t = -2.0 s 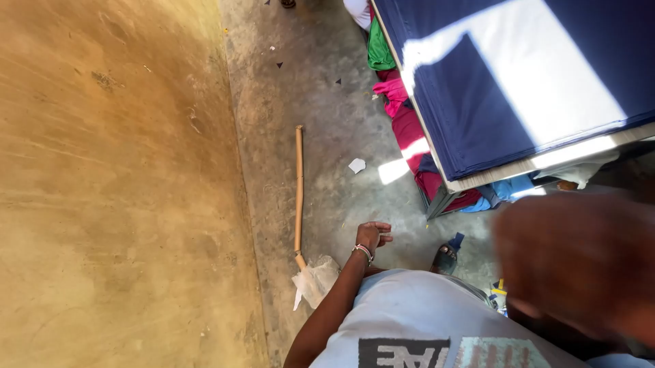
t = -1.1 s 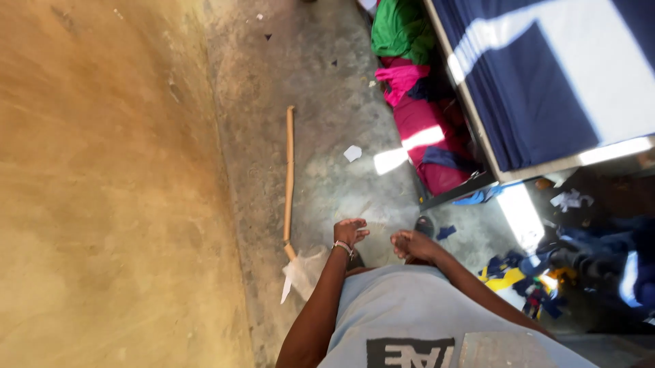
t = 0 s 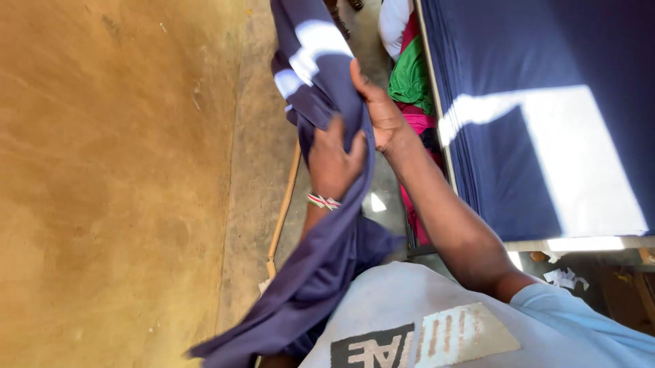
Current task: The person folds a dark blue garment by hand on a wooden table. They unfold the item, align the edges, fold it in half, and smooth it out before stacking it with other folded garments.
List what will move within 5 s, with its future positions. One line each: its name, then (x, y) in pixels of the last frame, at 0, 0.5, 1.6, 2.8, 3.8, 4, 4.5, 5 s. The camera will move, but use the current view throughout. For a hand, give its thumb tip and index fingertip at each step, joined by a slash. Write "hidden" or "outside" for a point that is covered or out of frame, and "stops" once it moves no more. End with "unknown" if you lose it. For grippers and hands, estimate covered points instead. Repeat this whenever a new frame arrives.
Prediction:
dark blue fabric piece: (325, 92) (340, 144) (283, 155) (318, 162) (323, 150) (314, 155) (290, 181) (301, 176)
left hand: (362, 135)/(343, 120) (318, 216)/(321, 206) (213, 211)/(216, 201) (340, 233)/(330, 219) (318, 231)/(320, 226) (317, 230)/(321, 229) (314, 269)/(318, 277) (315, 279)/(319, 284)
right hand: (353, 64)/(319, 80) (374, 192)/(378, 181) (385, 277)/(384, 276) (331, 292)/(344, 303) (338, 269)/(351, 281) (318, 286)/(336, 293) (313, 293)/(317, 300) (314, 307)/(317, 305)

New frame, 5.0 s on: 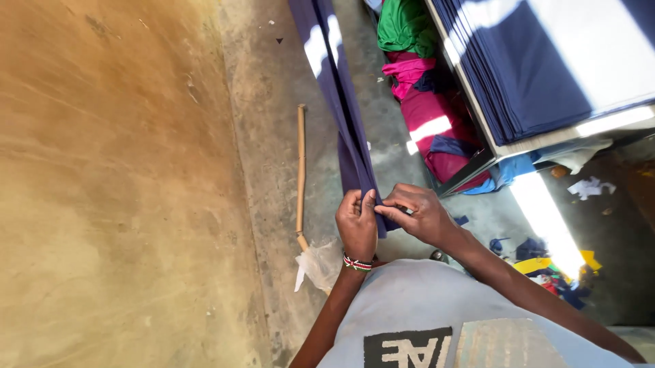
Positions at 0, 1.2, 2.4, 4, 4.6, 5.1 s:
dark blue fabric piece: (338, 92) (393, 97) (378, 124) (316, 52) outside outside
left hand: (369, 193)/(373, 197) (389, 202)/(395, 205) (388, 216)/(393, 222) (58, 203)/(55, 215) (371, 123)/(376, 119) (487, 100)/(492, 103)
right hand: (379, 209)/(381, 207) (404, 213)/(403, 214) (396, 231)/(396, 233) (503, 115)/(517, 128) outside outside

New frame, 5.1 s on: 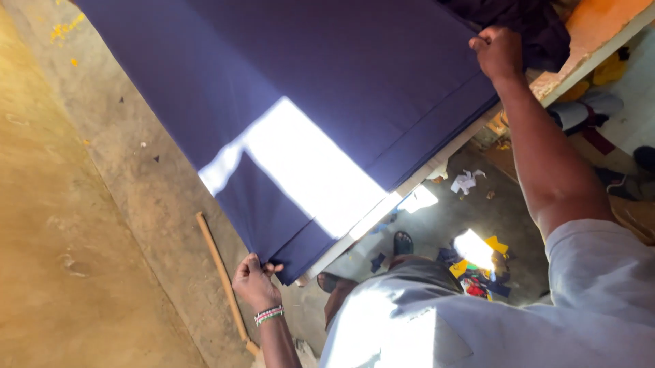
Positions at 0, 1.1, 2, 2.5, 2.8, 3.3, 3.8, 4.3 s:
dark blue fabric piece: (287, 92) (304, 119) (309, 123) (318, 90) (307, 48) (322, 29) (309, 38) (299, 27)
left hand: (251, 259)/(256, 260) (268, 258)/(269, 263) (272, 266)/(271, 272) (330, 167)/(316, 157) (443, 88)/(410, 72) (444, 85)/(412, 67) outside outside

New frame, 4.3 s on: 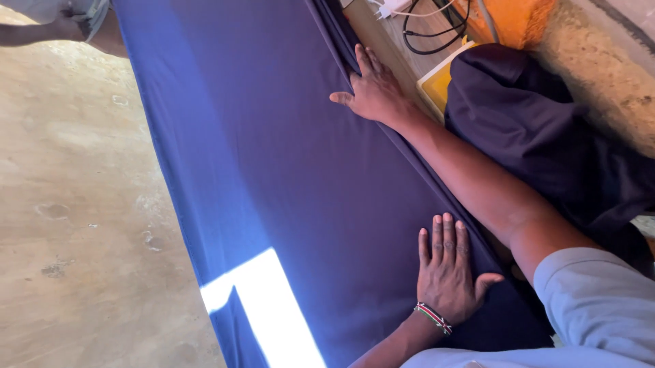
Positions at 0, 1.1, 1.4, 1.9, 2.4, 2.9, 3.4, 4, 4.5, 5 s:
dark blue fabric piece: (302, 169) (294, 157) (297, 161) (298, 160) (298, 162) (300, 164) (303, 208) stops
left hand: (503, 277)/(460, 224) (500, 270)/(463, 226) (507, 278)/(470, 231) (510, 279)/(471, 234) (506, 278)/(467, 235) (503, 277)/(468, 233) (522, 282)/(495, 231) (564, 351)/(563, 309) (368, 344)/(376, 320) (231, 367)/(211, 356)
right hand: (332, 95)/(355, 73) (334, 29)/(340, 31) (331, 38)/(357, 34) (342, 35)/outside (340, 45)/(331, 16) (339, 44)/(351, 21) (383, 93)/(392, 58) (454, 222)/(455, 194) (447, 291)/(444, 258) (447, 320)/(441, 287)

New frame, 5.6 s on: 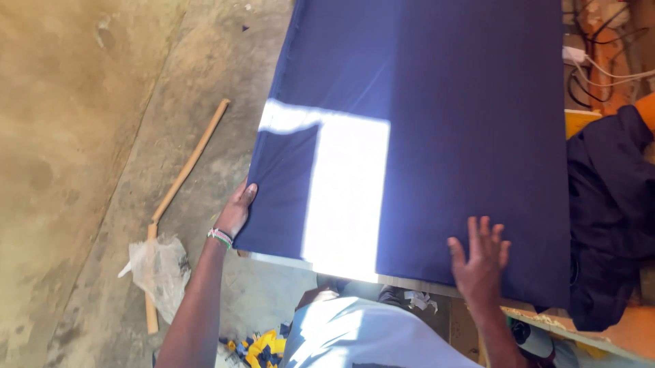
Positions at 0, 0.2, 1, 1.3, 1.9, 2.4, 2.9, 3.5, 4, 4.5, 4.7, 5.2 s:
dark blue fabric piece: hidden hidden hidden hidden hidden hidden hidden outside (105, 162) (98, 195) (87, 208) (38, 249)
left hand: (254, 185)/(258, 173) (252, 186)/(254, 172) (252, 188)/(253, 174) (248, 184)/(252, 167) (228, 197)/(247, 186) (154, 285)/(157, 286) (153, 283)/(158, 294) outside/(5, 91) (105, 198)/(99, 179) (37, 280)/(48, 279) outside outside
right hand: (452, 242)/(472, 220) (444, 245)/(462, 224) (434, 246)/(448, 228) (376, 273)/(379, 256) (186, 315)/(196, 292) (200, 310)/(220, 291) (171, 315)/(187, 292) (48, 162)/(82, 138) (119, 173)/(133, 171) (188, 296)/(196, 291) (176, 275)/(181, 269) (132, 279)/(139, 269)

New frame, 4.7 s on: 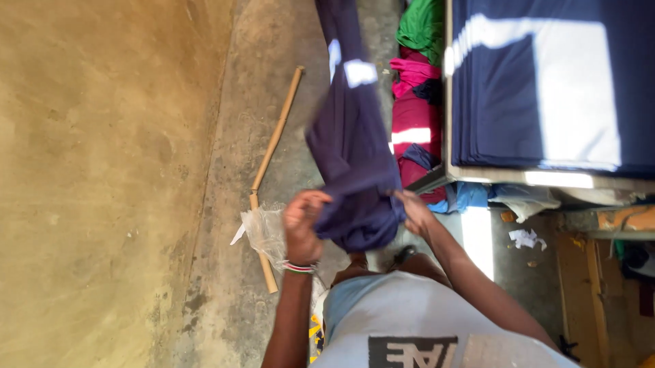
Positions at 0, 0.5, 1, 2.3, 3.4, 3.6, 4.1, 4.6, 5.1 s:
dark blue fabric piece: (350, 118) (382, 131) (360, 133) (370, 93) (375, 58) (388, 56) (395, 83) (377, 110) (362, 113)
left hand: (309, 195)/(317, 194) (289, 245)/(299, 246) (229, 277)/(240, 270) (294, 158)/(302, 161) (378, 161)/(385, 162) (381, 161)/(387, 163) (377, 165)/(380, 168) (364, 168)/(371, 168) (362, 177)/(371, 181)
right hand: (386, 194)/(383, 191) (398, 181)/(393, 175) (398, 246)/(394, 246) (450, 208)/(448, 208) (388, 182)/(394, 177) (390, 182)/(391, 175) (383, 180)/(386, 173) (375, 187)/(373, 182) (370, 195)/(366, 193)

